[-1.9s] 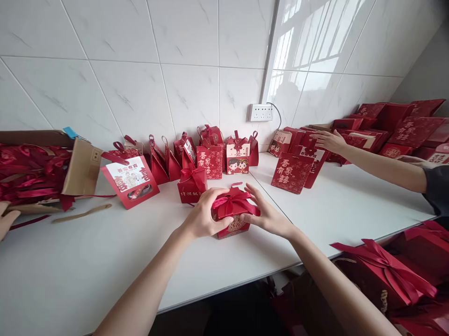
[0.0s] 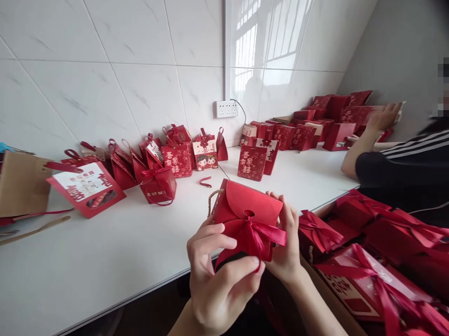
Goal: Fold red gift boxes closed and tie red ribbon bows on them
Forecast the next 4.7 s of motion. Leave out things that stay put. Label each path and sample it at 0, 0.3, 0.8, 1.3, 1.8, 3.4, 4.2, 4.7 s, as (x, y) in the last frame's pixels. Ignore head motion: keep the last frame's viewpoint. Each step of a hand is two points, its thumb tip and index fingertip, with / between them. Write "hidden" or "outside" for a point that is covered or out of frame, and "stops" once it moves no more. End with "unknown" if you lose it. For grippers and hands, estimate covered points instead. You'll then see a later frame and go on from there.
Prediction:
red gift box with ribbon and gold rope handles: (246, 222) (271, 235) (269, 239) (269, 246) (303, 230) outside outside (422, 241)
left hand: (251, 255)/(255, 263) (270, 265)/(275, 273) (262, 273)/(268, 282) (264, 282)/(273, 303) (236, 222)/(237, 218) (230, 231)/(239, 216) (230, 232)/(239, 216) (234, 242)/(240, 218)
right hand: (249, 233)/(287, 198) (269, 251)/(299, 227) (271, 256)/(316, 214) (273, 258)/(317, 218) (328, 239)/(311, 212) outside outside unknown

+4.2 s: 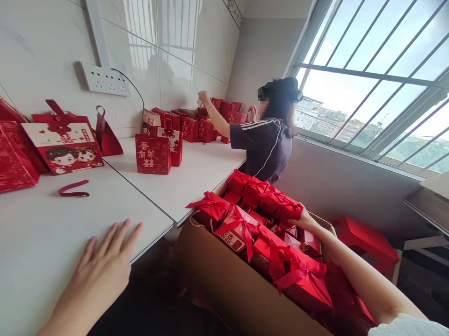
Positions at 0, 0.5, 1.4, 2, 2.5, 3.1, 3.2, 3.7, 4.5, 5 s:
red gift box with ribbon and gold rope handles: (282, 209) (258, 195) hidden hidden hidden hidden hidden hidden hidden hidden
red gift box with ribbon and red cord handles: outside outside outside outside outside outside outside (9, 227) outside outside
left hand: (122, 253)/(138, 226) (132, 262)/(140, 227) outside outside outside outside outside outside outside outside

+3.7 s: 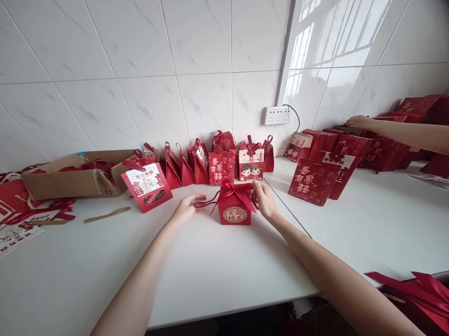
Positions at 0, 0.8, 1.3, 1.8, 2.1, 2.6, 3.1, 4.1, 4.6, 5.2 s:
red gift box with ribbon and red cord handles: (235, 206) (226, 211) (223, 212) (225, 213) (221, 212) (220, 213) (231, 238) (231, 219) (232, 220) (232, 225)
left hand: (202, 209)/(205, 201) (214, 201)/(206, 210) (212, 202)/(205, 209) (163, 187)/(162, 188) (159, 185)/(158, 190) (199, 137)/(211, 132) (197, 146)/(209, 144) (220, 213)/(222, 200) (225, 205)/(228, 205) (227, 204)/(230, 206)
right hand: (252, 179)/(254, 198) (233, 201)/(247, 207) (233, 205)/(247, 215) (273, 181)/(283, 191) (274, 173)/(280, 184) (242, 126)/(214, 139) (266, 141)/(235, 157) (233, 206)/(229, 210) (234, 203)/(234, 205) (233, 208)/(234, 208)

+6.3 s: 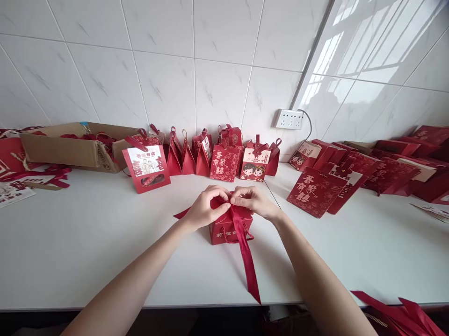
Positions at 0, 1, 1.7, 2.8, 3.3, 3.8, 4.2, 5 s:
red gift box with ribbon and red cord handles: (230, 224) (230, 220) (228, 215) (226, 215) (226, 215) (225, 215) (226, 201) (226, 204)
left hand: (229, 204)/(227, 205) (229, 202)/(223, 201) (210, 184)/(212, 183) (179, 174)/(182, 178) (193, 180)/(197, 182) (196, 139)/(209, 147) (227, 122)/(221, 148) (218, 115)/(217, 136)
right hand: (230, 200)/(234, 205) (239, 189)/(246, 196) (261, 185)/(259, 186) (267, 175)/(266, 178) (286, 175)/(289, 172) (265, 142)/(260, 148) (237, 129)/(234, 142) (234, 136)/(232, 146)

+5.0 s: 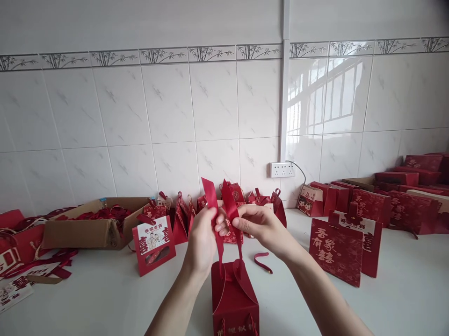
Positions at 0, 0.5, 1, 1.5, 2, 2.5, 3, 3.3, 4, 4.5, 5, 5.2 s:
red gift box with ribbon and red cord handles: (235, 301) (235, 304) (235, 305) (234, 305) (235, 304) (234, 304) (235, 313) (234, 313) (234, 310) (238, 316) (238, 308) (254, 307)
left hand: (217, 203)/(218, 218) (233, 220)/(237, 225) (236, 217)/(248, 220) (241, 221)/(249, 226) (229, 206)/(244, 221) (216, 199)/(227, 226) (228, 208)/(234, 238) (227, 209)/(235, 238) (223, 207)/(231, 222) (203, 229)/(195, 263) (184, 263)/(176, 283) (192, 282)/(177, 305)
right hand: (232, 220)/(232, 227) (238, 220)/(239, 226) (229, 229)/(233, 229) (237, 213)/(234, 216) (250, 207)/(247, 218) (231, 238)/(229, 245) (236, 234)/(233, 228) (241, 232)/(230, 236) (242, 213)/(240, 200) (278, 226)/(287, 234) (361, 304)/(379, 324) (374, 305)/(390, 325)

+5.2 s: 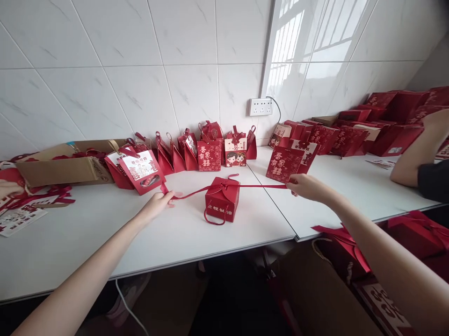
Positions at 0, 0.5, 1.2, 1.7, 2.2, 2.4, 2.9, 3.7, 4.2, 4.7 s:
red gift box with ribbon and red cord handles: (222, 200) (241, 198) (254, 212) (260, 218) (261, 221) (261, 223) (258, 225) (260, 229) (265, 229) (266, 229)
left hand: (177, 191)/(168, 201) (209, 195)/(208, 207) (191, 198)/(191, 214) (198, 203)/(189, 197) (251, 206)/(240, 222) (251, 210)/(239, 226) (249, 213)/(235, 224) (245, 217)/(232, 232) (249, 218)/(241, 232) (249, 222)/(244, 209)
right hand: (290, 186)/(294, 192) (300, 185)/(298, 189) (329, 189)/(332, 196) (318, 208)/(322, 205) (278, 201)/(283, 213) (284, 194)/(295, 214) (280, 205)/(284, 223) (285, 217)/(288, 222) (289, 214)/(293, 223) (270, 208)/(265, 211)

